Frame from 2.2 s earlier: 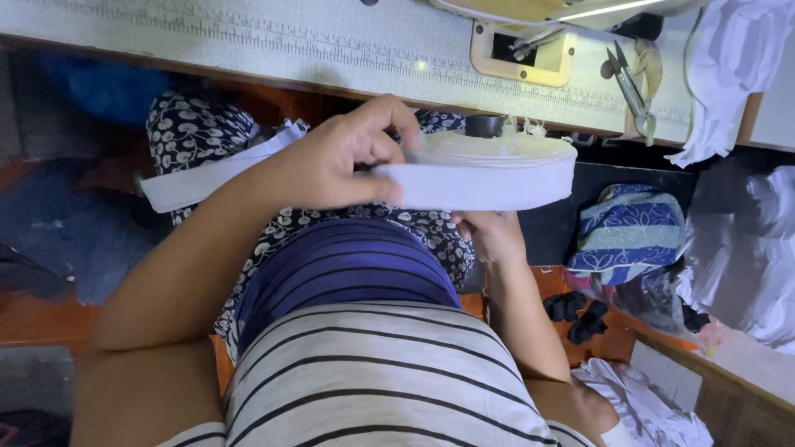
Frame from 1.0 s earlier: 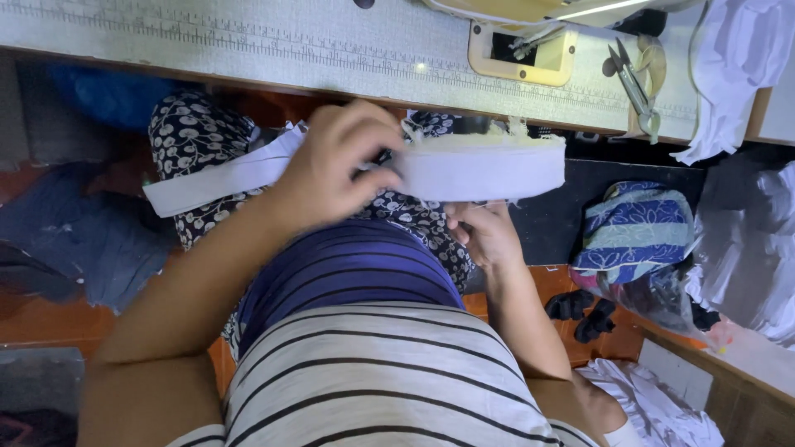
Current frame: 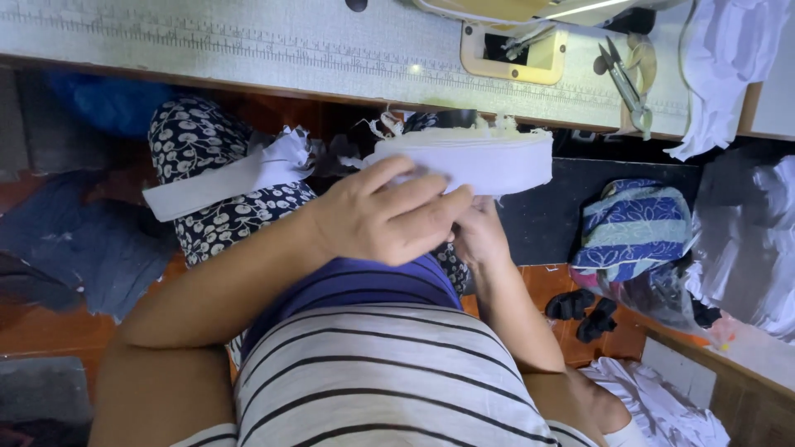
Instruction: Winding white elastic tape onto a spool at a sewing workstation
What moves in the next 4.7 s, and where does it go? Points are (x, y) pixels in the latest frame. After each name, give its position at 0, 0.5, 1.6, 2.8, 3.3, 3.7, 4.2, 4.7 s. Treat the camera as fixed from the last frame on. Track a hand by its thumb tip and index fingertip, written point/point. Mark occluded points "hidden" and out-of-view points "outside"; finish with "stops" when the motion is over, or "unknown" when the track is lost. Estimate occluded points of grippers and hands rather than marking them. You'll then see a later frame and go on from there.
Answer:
roll of white elastic tape on black spool: (472, 160) (493, 150) (487, 166) (480, 168) (483, 164) (475, 162) (478, 164) (470, 168)
left hand: (458, 219)/(458, 204) (366, 225)/(364, 224) (403, 179)/(413, 142) (380, 210)/(414, 135) (374, 191)/(396, 132) (382, 198)/(399, 148) (390, 196)/(401, 136) (369, 190)/(388, 150)
right hand: (439, 196)/(438, 202) (461, 201)/(460, 199) (456, 212)/(454, 198) (450, 208)/(450, 201) (454, 211)/(455, 208) (445, 200)/(448, 188) (450, 207)/(450, 197) (449, 212)/(450, 215)

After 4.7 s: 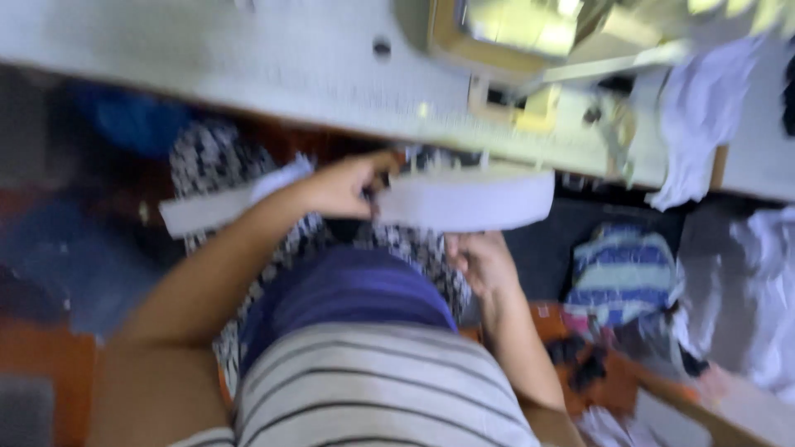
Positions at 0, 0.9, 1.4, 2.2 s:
roll of white elastic tape on black spool: (472, 196) (482, 188) (486, 182) (498, 184)
left hand: (378, 210)/(398, 175) (378, 208)/(391, 161) (376, 197)/(392, 156) (415, 223)/(401, 186)
right hand: (451, 236)/(451, 239) (452, 225)/(453, 216) (459, 226)/(458, 222) (467, 225)/(469, 221)

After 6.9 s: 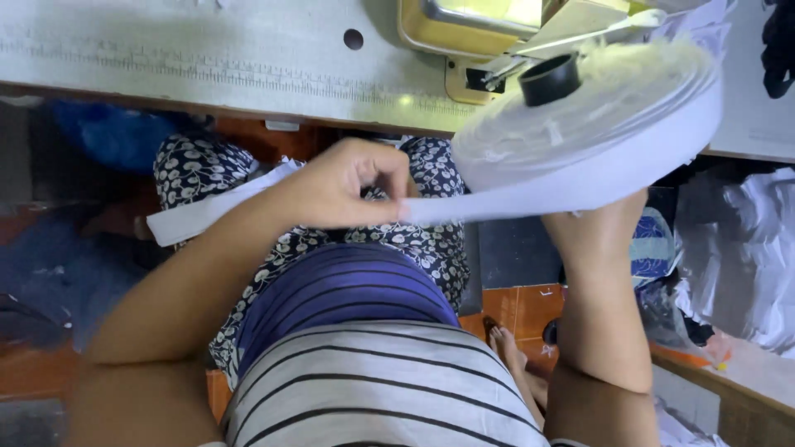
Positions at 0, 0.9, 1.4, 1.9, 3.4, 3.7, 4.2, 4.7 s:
roll of white elastic tape on black spool: (589, 124) (511, 178) (502, 180) (477, 191) (476, 195) (473, 184) (481, 179) (474, 191)
left hand: (409, 214)/(407, 208) (412, 220)/(429, 179) (387, 200)/(403, 170) (381, 249)/(416, 184) (367, 214)/(386, 202) (356, 208)/(379, 158) (381, 213)/(401, 183) (385, 215)/(390, 225)

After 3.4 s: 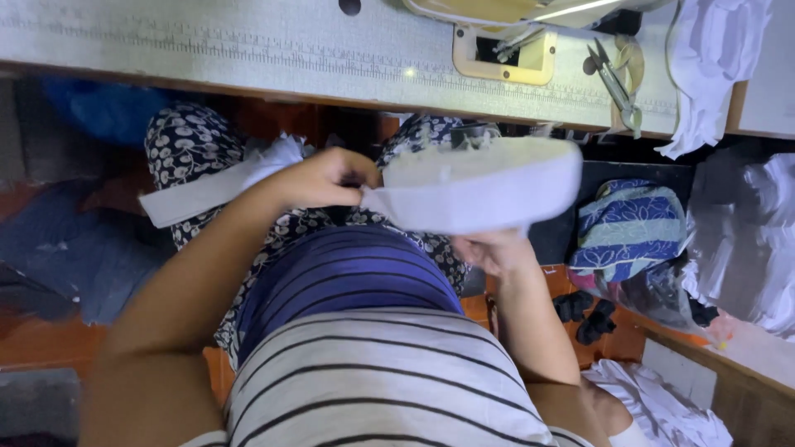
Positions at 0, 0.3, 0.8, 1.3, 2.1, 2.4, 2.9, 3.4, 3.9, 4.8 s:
roll of white elastic tape on black spool: (482, 183) (478, 171) (488, 165) (479, 179) (469, 174) (469, 174) (478, 171) (495, 196) (488, 178) (486, 171)
left hand: (367, 201)/(386, 188) (352, 197)/(377, 143) (379, 202)/(401, 170) (383, 204)/(389, 214) (373, 197)/(384, 164) (364, 199)/(380, 169) (361, 188)/(382, 167) (384, 203)/(392, 197) (329, 225)/(335, 186) (404, 182)/(406, 152)
right hand: (455, 219)/(442, 221) (453, 215)/(451, 204) (459, 209)/(461, 206) (458, 217)/(459, 231) (447, 219)/(444, 207) (449, 223)/(446, 211) (456, 222)/(456, 221) (461, 227)/(445, 214) (461, 220)/(460, 215) (453, 204)/(455, 204)

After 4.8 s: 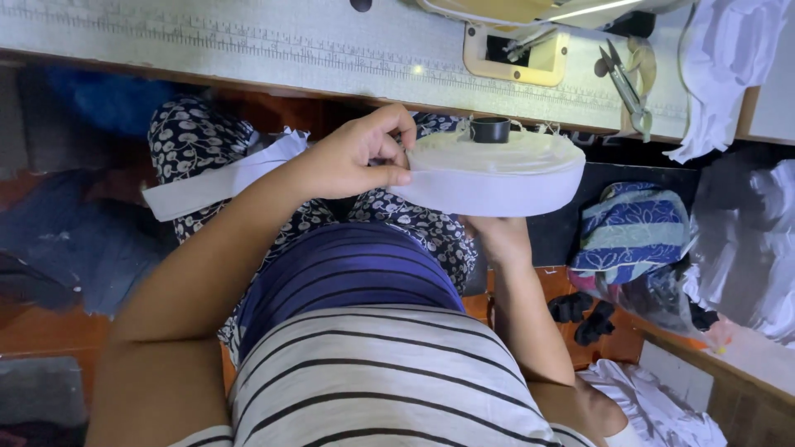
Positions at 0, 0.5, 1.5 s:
left hand: (410, 181)/(412, 150) (395, 173)/(397, 161) (404, 184)/(410, 156)

